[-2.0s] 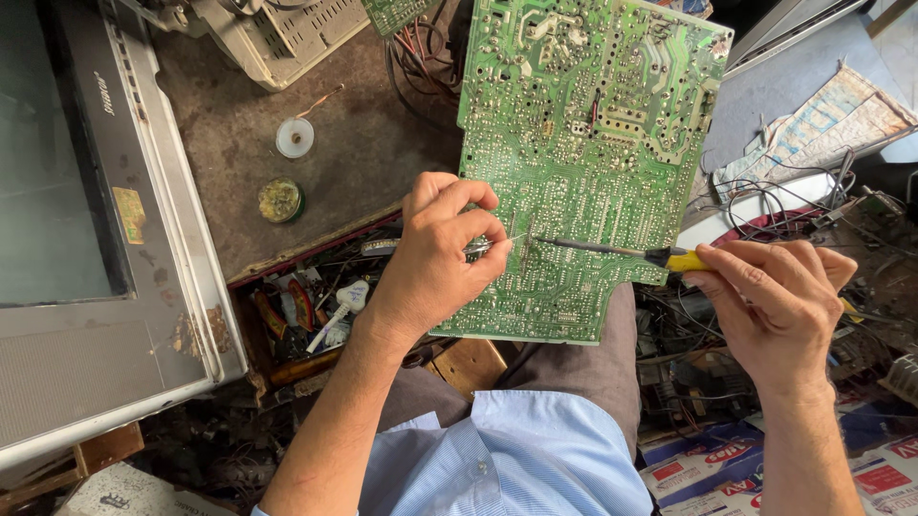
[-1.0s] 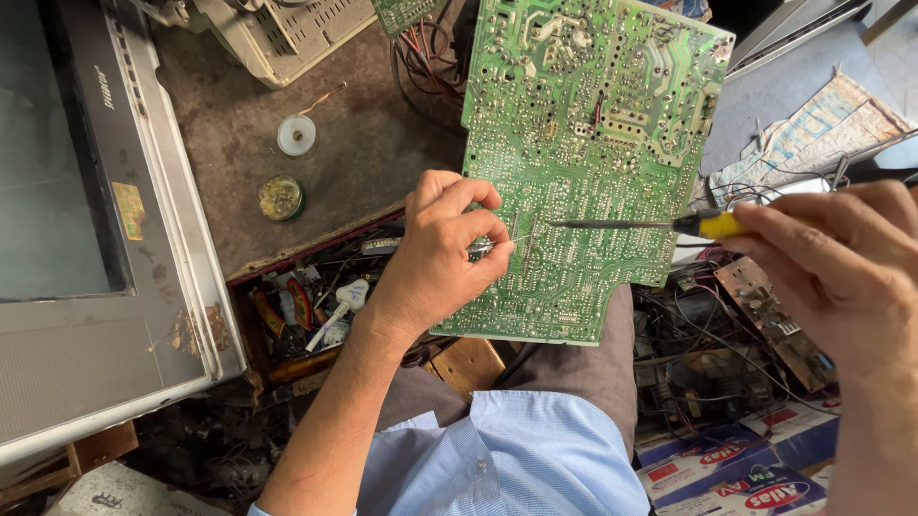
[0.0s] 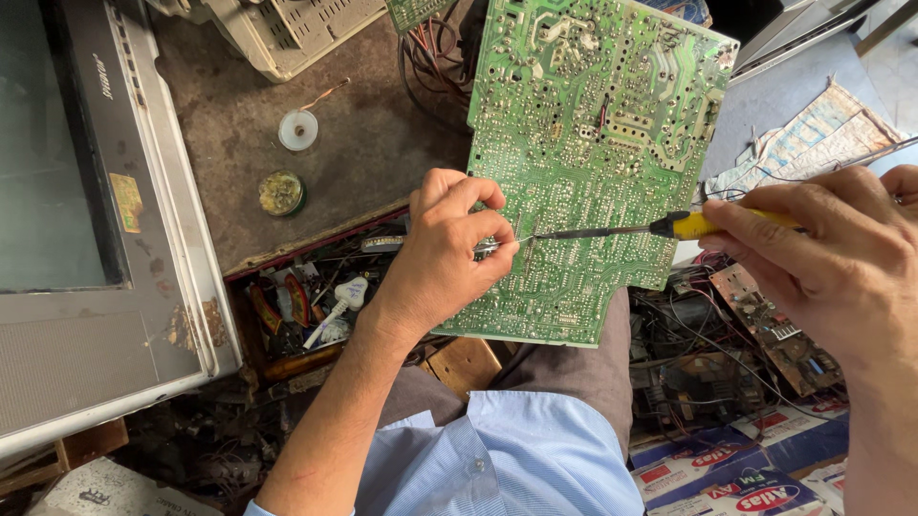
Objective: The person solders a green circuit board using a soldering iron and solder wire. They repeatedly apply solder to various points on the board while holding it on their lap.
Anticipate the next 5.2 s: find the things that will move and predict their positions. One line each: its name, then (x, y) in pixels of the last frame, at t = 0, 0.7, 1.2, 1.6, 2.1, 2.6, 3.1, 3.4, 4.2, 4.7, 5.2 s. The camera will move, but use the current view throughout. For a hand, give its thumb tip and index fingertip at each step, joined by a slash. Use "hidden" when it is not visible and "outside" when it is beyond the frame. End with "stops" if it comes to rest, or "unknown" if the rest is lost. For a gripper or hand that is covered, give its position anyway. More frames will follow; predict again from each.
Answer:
yellow-handled soldering iron: (678, 225) (740, 230) (681, 393) (646, 402) (629, 388) (707, 296) (699, 312) (692, 302) (687, 266) (680, 261) (680, 261)
small coil of solder wire: (485, 249) (482, 243) (482, 289) (482, 294) (481, 288) (482, 288) (483, 282) (486, 276) (496, 249) stops
left hand: (509, 248)/(496, 252) (510, 242)/(498, 240) (507, 286)/(497, 287) (511, 289)/(500, 288) (510, 284)/(500, 285) (508, 288)/(496, 290) (510, 284)/(500, 285) (513, 274)/(503, 275) (526, 243)/(514, 245) stops
right hand: (708, 238)/(713, 198) (769, 250)/(792, 219) (697, 420)/(719, 384) (652, 436)/(677, 404) (639, 422)/(661, 383) (732, 313)/(754, 288) (712, 331)/(739, 307) (707, 320)/(729, 298) (701, 283)/(725, 262) (694, 281)/(716, 253) (693, 279)/(716, 255)

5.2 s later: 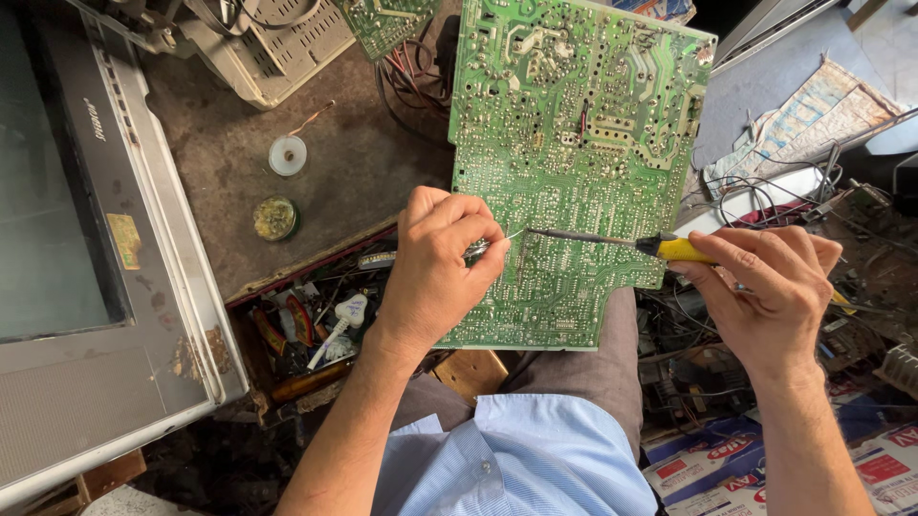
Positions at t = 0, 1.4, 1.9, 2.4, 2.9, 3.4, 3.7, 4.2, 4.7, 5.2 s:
yellow-handled soldering iron: (664, 248) (683, 269) (682, 283) (663, 310) (653, 306) (679, 274) (663, 263) (692, 255) (649, 395) (617, 388)
small coil of solder wire: (475, 251) (469, 263) (470, 254) (470, 275) (472, 279) (471, 279) (473, 279) (472, 277) (479, 282) (478, 283)
left hand: (506, 244)/(494, 246) (496, 260)/(483, 262) (499, 249)/(487, 251) (495, 274)/(481, 279) stops
right hand: (678, 265)/(698, 240) (701, 283)/(723, 264) (695, 297)/(718, 278) (678, 330)/(702, 306) (668, 327)/(688, 304) (704, 291)/(717, 262) (691, 283)/(700, 251) (714, 274)/(731, 235) (665, 445)/(678, 404) (638, 434)/(640, 393)

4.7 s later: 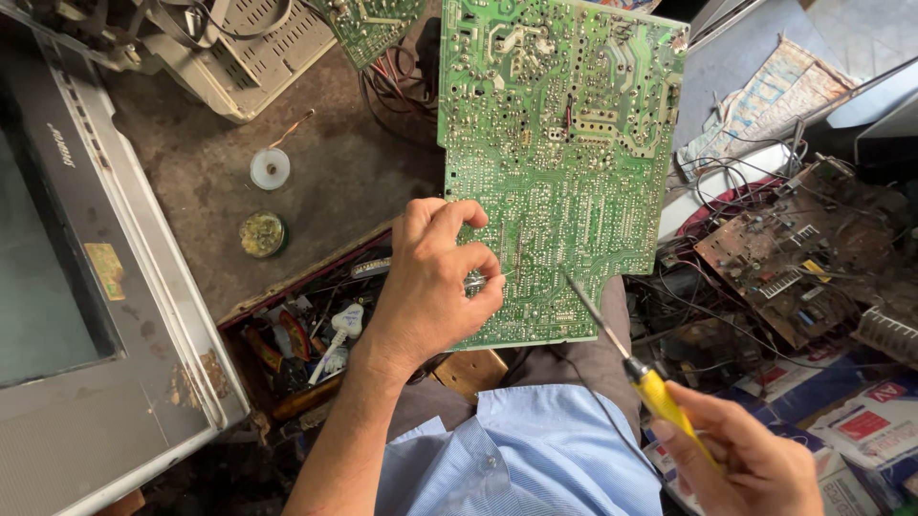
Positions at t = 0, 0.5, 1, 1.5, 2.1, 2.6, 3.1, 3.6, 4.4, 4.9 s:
yellow-handled soldering iron: (645, 381) (614, 377) (615, 374) (627, 370) (623, 370) (620, 372) (620, 369) (618, 369) (686, 333) (670, 270)
right hand: (665, 429)/(674, 388) (638, 421)/(637, 381) (639, 420)/(638, 379) (650, 418)/(654, 372) (648, 417)/(649, 371) (644, 418)/(645, 371) (641, 415)/(647, 370) (642, 418)/(643, 366) (706, 371)/(716, 327) (685, 283)/(706, 257)

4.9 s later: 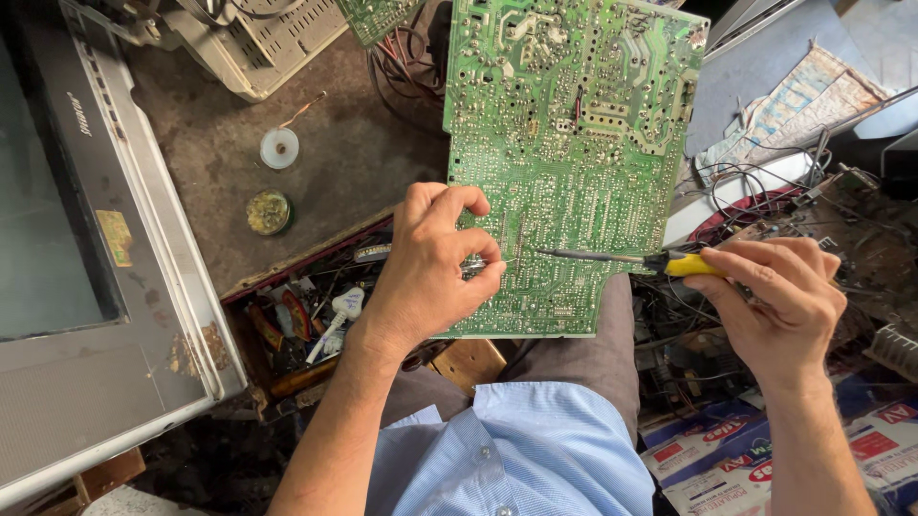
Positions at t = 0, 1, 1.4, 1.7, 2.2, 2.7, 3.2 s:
yellow-handled soldering iron: (673, 264) (654, 255) (652, 253) (689, 265) (792, 305) (779, 318) (638, 306)
small coil of solder wire: (472, 267) (475, 264) (469, 263) (383, 254) (283, 155) (328, 175) (328, 175)
left hand: (495, 262)/(483, 268) (501, 266)/(486, 268) (501, 265)/(484, 266) (429, 243)/(418, 238) (319, 152)/(305, 154) (328, 304)/(305, 285) (299, 426)/(257, 417)
right hand: (687, 277)/(709, 252) (674, 267)/(691, 243) (673, 267)/(687, 243) (708, 271)/(737, 255) (790, 334)/(801, 319) (743, 371)/(749, 344) (622, 327)/(615, 326)

